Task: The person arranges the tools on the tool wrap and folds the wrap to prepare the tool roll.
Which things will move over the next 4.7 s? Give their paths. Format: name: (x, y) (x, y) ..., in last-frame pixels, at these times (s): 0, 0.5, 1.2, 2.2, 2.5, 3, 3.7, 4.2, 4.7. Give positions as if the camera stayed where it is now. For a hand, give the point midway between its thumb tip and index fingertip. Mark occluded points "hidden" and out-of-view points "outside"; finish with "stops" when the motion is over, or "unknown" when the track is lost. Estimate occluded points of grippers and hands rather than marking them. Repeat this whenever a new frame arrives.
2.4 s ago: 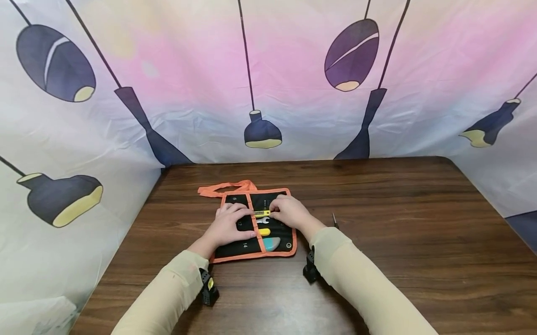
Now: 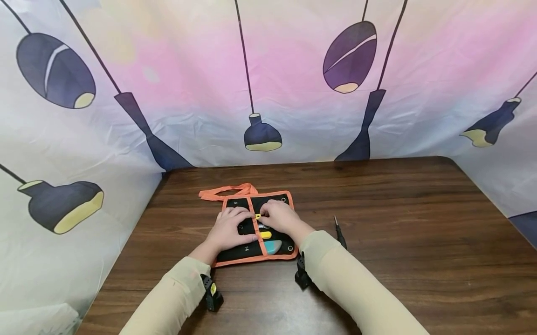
black screwdriver: (340, 235) (340, 235) (340, 235) (340, 235) (340, 235) (340, 237) (343, 228) (332, 220) (315, 204)
left hand: (250, 226) (248, 213) stops
right hand: (253, 219) (271, 209) (308, 203) (329, 217) (331, 223) (333, 231) (343, 230) (334, 221) (314, 208)

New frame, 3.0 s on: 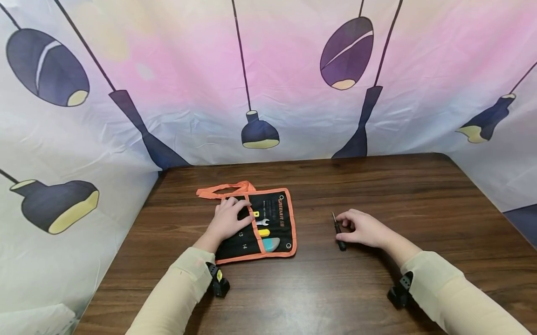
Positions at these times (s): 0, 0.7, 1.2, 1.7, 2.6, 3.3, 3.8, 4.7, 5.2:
black screwdriver: (339, 233) (341, 223) (333, 215) (313, 202) (281, 206) (266, 208) stops
right hand: (331, 228) (341, 227) (332, 218) (312, 205) (280, 207) (264, 209) (260, 209) (271, 208) (267, 207)

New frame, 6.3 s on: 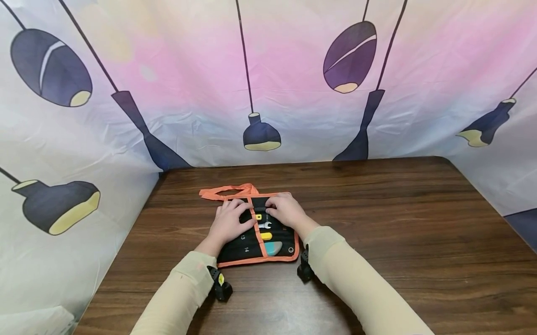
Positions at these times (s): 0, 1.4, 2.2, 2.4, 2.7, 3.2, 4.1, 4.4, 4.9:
black tool wrap with orange trim: (256, 230) (257, 229) (257, 229) (257, 229) (257, 229) (257, 229) (266, 235) (269, 237) (274, 240)
left hand: (248, 214) (248, 214) (247, 214) (247, 214) (247, 214) (247, 214) (256, 220) (260, 222) (263, 225)
right hand: (259, 210) (255, 210) (252, 210) (251, 210) (251, 209) (251, 210) (263, 215) (266, 216) (273, 217)

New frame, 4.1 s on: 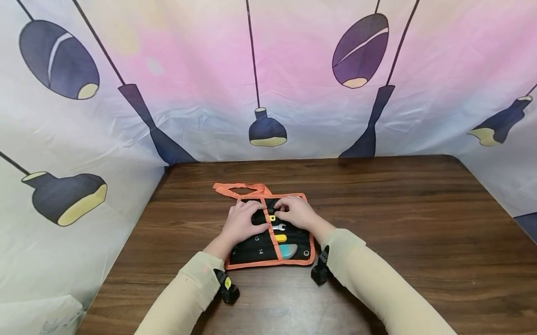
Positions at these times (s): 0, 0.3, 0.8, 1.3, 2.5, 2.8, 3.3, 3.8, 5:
left hand: (261, 216) (264, 218) (268, 222) (263, 233) (256, 264) (256, 266) (256, 263) (254, 251) (254, 228)
right hand: (267, 212) (270, 213) (278, 214) (287, 225) (290, 255) (291, 255) (294, 258) (293, 256) (287, 236)

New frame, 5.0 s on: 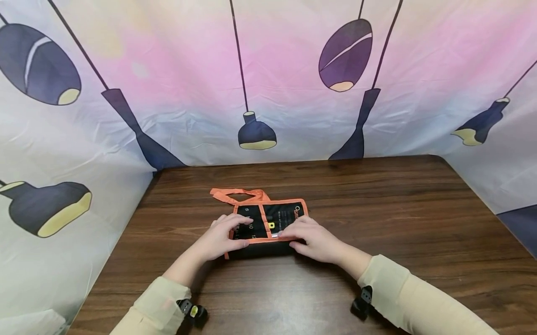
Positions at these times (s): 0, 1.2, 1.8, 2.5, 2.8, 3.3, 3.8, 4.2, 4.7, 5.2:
right hand: (278, 240) (279, 238) (279, 236) (280, 233) (278, 234) (279, 231) (277, 229) (276, 233) (276, 230) (277, 227)

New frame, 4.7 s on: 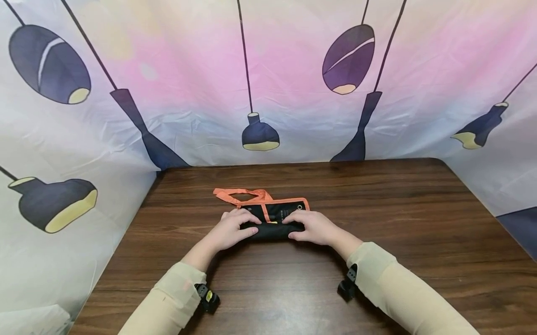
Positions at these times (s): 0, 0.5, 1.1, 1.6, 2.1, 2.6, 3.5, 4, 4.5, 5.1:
left hand: (253, 228) (254, 230) (253, 223) (253, 221) (254, 219) (254, 215) (257, 213) (256, 214) (257, 217) (257, 221)
right hand: (278, 230) (279, 226) (278, 222) (276, 219) (277, 216) (277, 210) (280, 212) (279, 212) (280, 213) (281, 218)

